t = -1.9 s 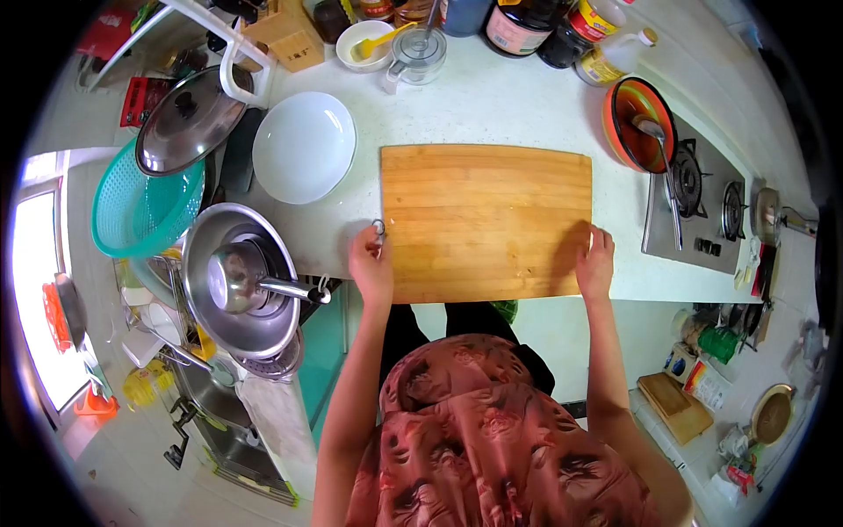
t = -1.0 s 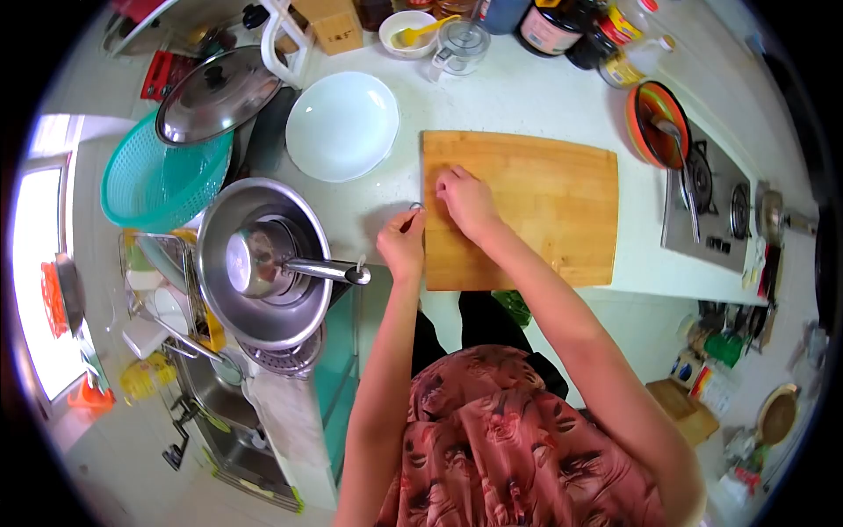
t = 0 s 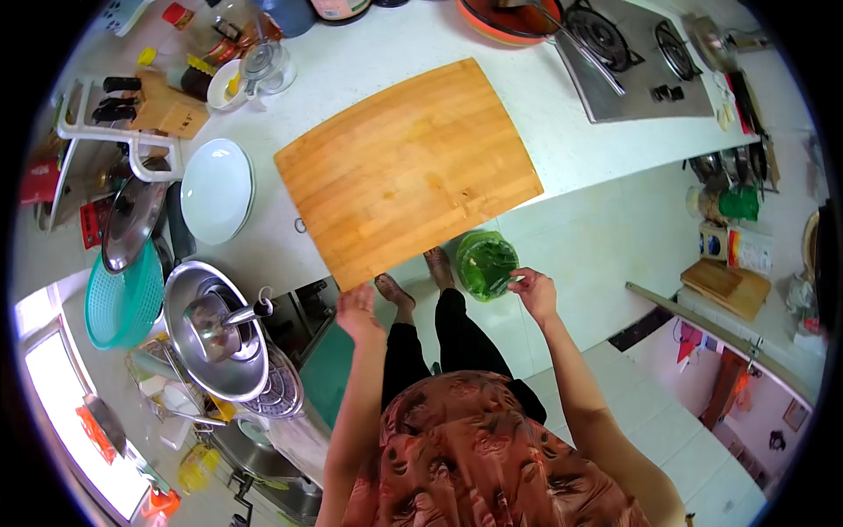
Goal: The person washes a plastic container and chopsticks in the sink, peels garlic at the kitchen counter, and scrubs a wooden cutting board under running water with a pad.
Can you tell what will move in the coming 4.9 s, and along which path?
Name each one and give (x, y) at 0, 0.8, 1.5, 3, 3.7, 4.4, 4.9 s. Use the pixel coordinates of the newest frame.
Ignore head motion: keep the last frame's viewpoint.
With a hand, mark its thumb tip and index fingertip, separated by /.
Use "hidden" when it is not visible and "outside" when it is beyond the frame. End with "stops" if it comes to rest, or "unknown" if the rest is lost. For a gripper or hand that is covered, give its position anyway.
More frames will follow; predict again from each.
wooden cutting board: (408, 171) (417, 185) (335, 498) (291, 486) (295, 464) stops
small grey scouring pad: hidden hidden hidden hidden (297, 513) (316, 511) (305, 510)
grey faucet with filter head: (242, 498) (242, 498) (242, 498) (242, 498) (242, 498) (244, 512) (246, 475)
left hand: (346, 289)/(350, 282) (384, 396)/(368, 358) outside (316, 491)/(311, 489) (301, 514)/(298, 515) (318, 516)/(319, 515) (308, 512)/(307, 513)
right hand: (515, 284)/(513, 276) (515, 267)/(499, 246) (333, 522)/(326, 511) (286, 519)/(286, 514) (311, 496)/(316, 496) outside (230, 489)/(229, 483)

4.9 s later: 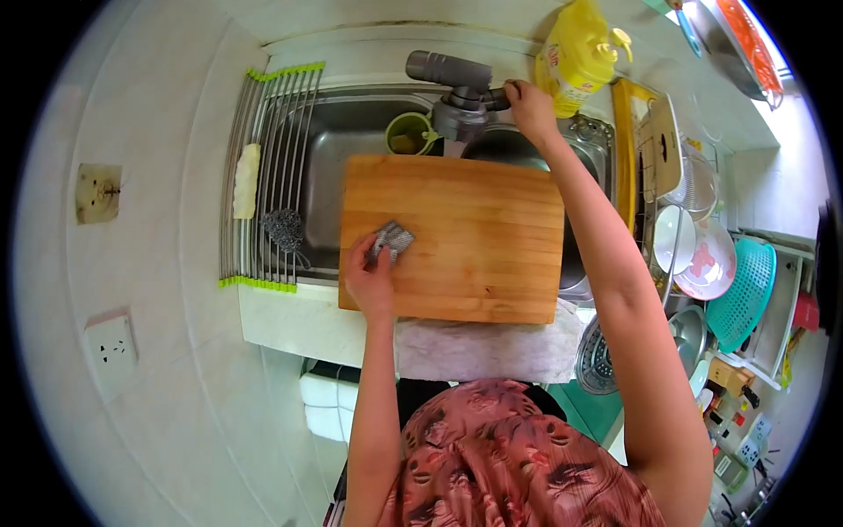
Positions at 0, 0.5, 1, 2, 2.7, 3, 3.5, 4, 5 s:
small grey scouring pad: (390, 242) (403, 233) (407, 221) (398, 238) (491, 199) (377, 213) (380, 195) (461, 181) (551, 257)
grey faucet with filter head: (458, 92) (455, 93) (487, 86) (464, 110) (470, 101) stops
left hand: (385, 249)/(374, 236) (404, 234)/(392, 220) (414, 221)/(403, 207) (395, 243)/(389, 228) (357, 250)/(353, 232) (334, 267)/(335, 250) (340, 259)/(339, 244) (337, 256)/(334, 241) (344, 235)/(341, 216)
right hand: (506, 84)/(508, 84) (512, 83)/(513, 85) (522, 92)/(524, 87) (454, 104)/(430, 130) (492, 203)/(493, 185) (390, 227)/(374, 210) (394, 203)/(379, 185) (461, 188)/(454, 171) (551, 258)/(556, 239)

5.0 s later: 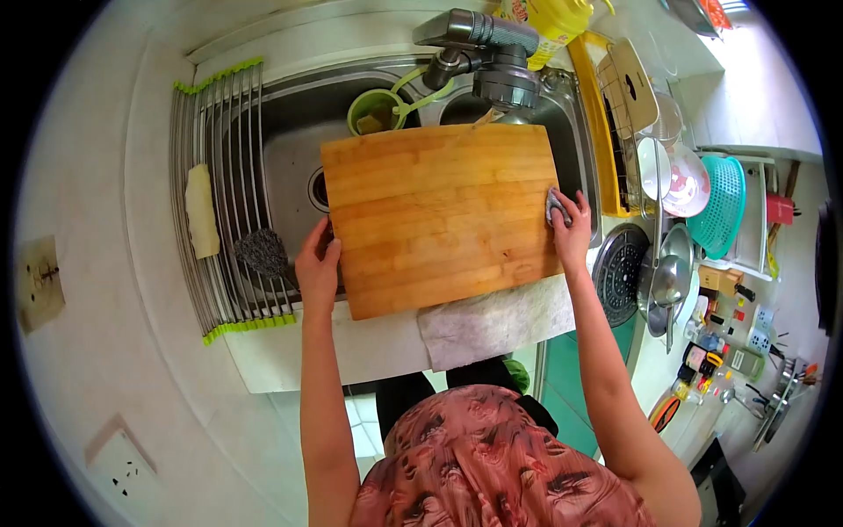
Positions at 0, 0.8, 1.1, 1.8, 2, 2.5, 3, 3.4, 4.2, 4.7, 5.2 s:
wooden cutting board: (444, 216) (427, 204) (426, 205) (425, 208) (427, 206) (424, 206) (419, 204) (422, 202) (418, 240) (437, 242) (437, 243)
small grey scouring pad: (557, 207) (407, 214) (416, 147) (412, 227) (527, 180) (516, 181) (484, 137) (540, 168) (480, 133) (467, 132) (396, 155)
left hand: (338, 239)/(327, 219) (345, 270)/(316, 248) (343, 272)/(314, 247) (342, 271)/(312, 247) (343, 271)/(313, 248) (341, 272)/(311, 247) (341, 274)/(310, 246) (314, 194)/(293, 171) (332, 323)/(311, 312) (400, 273)/(379, 228) (400, 276)/(381, 227)
right hand: (557, 208)/(558, 189) (418, 229)/(408, 197) (412, 158)/(420, 129) (416, 247)/(415, 209) (514, 202)/(527, 175) (508, 196)/(522, 171) (477, 154)/(491, 125) (536, 172)/(543, 154) (481, 141)/(478, 116) (448, 158)/(451, 129) (398, 166)/(396, 131)

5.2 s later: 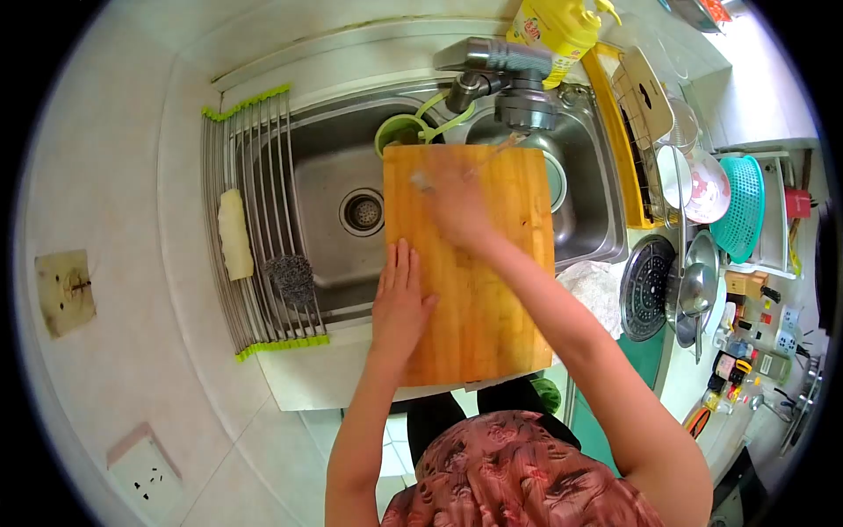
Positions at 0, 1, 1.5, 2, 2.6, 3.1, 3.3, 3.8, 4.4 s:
wooden cutting board: (468, 263) (479, 257) (475, 260) (475, 265) (477, 266) (479, 261) (489, 262) stops
small grey scouring pad: (424, 179) (482, 184) (431, 204) (405, 162) (535, 194) (485, 165) (459, 174) (405, 177) (507, 236)
left hand: (432, 296)/(412, 250) (436, 293)/(416, 246) (429, 300)/(417, 254) (433, 301)/(416, 261) (446, 315)/(406, 288) (390, 267)/(355, 238) (401, 285)/(362, 258) (400, 294)/(359, 268) (400, 291)/(359, 269)
right hand: (426, 190)/(423, 156) (485, 201)/(498, 166) (437, 218)/(425, 183) (415, 181)/(405, 147) (524, 204)/(541, 175) (484, 180)/(480, 146) (452, 194)/(457, 159) (417, 200)/(415, 162) (511, 254)/(516, 217)

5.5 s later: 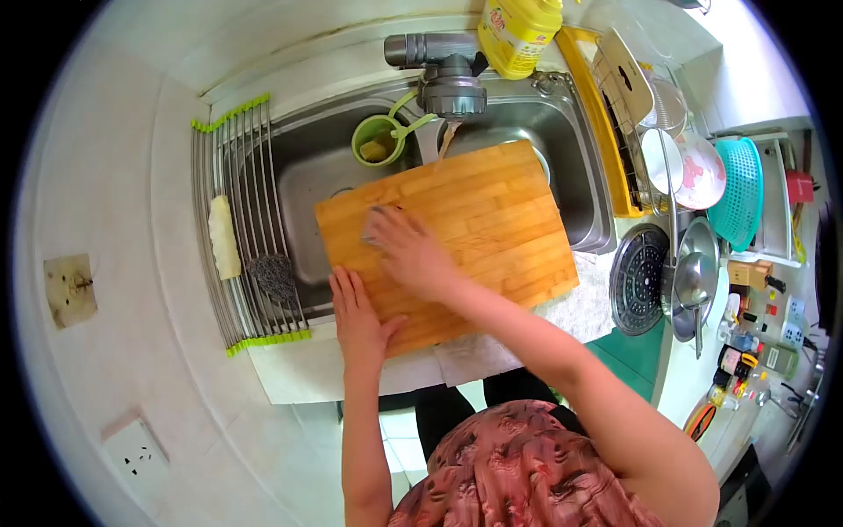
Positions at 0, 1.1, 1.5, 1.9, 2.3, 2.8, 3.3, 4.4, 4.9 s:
wooden cutting board: (450, 245) (429, 250) (416, 247) (412, 247) (424, 250) (421, 248) (405, 257) (419, 261) (419, 259)
small grey scouring pad: (374, 227) (414, 204) (364, 232) (326, 202) (448, 182) (498, 148) (425, 157) (459, 168) (473, 190)
left hand: (400, 317)/(352, 271) (395, 317)/(344, 271) (395, 315)/(341, 270) (394, 317)/(341, 271) (396, 314)/(342, 269) (360, 302)/(326, 286) (381, 299)/(346, 268) (391, 296)/(358, 257) (385, 294)/(355, 255)
right hand: (390, 251)/(377, 225) (428, 227)/(417, 202) (375, 234)/(360, 230) (332, 205)/(323, 200) (449, 195)/(443, 179) (494, 158)/(498, 134) (429, 180)/(426, 158) (449, 201)/(459, 164) (460, 220)/(467, 185)

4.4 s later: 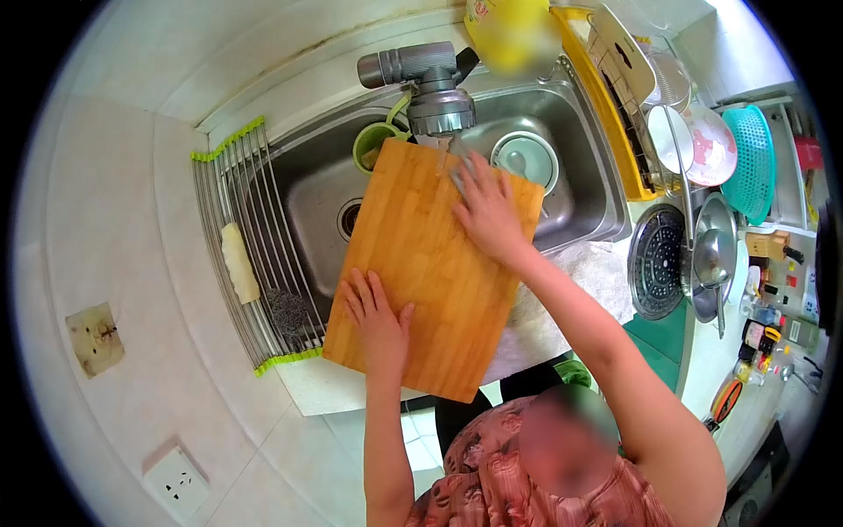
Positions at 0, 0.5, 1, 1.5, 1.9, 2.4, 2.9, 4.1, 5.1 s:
wooden cutting board: (432, 269) (432, 267) (434, 269) (457, 271) (453, 270) (447, 273) (446, 270) (457, 275) (458, 289)
small grey scouring pad: (462, 171) (479, 192) (481, 163) (406, 193) (426, 171) (444, 233) (387, 202) (438, 177) (458, 180)
left hand: (407, 306)/(371, 272) (402, 304)/(367, 270) (415, 306)/(374, 282) (453, 335)/(415, 304) (433, 318)/(396, 276) (431, 319)/(394, 279) (430, 320)/(396, 279) (437, 318)/(400, 279) (469, 361)/(429, 335)
right hand: (456, 206)/(461, 167) (469, 224)/(472, 188) (475, 190)/(481, 156) (417, 226)/(408, 190) (431, 200)/(424, 166) (461, 235)/(439, 228) (391, 207)/(377, 199) (443, 185)/(431, 175) (465, 187)/(455, 171)

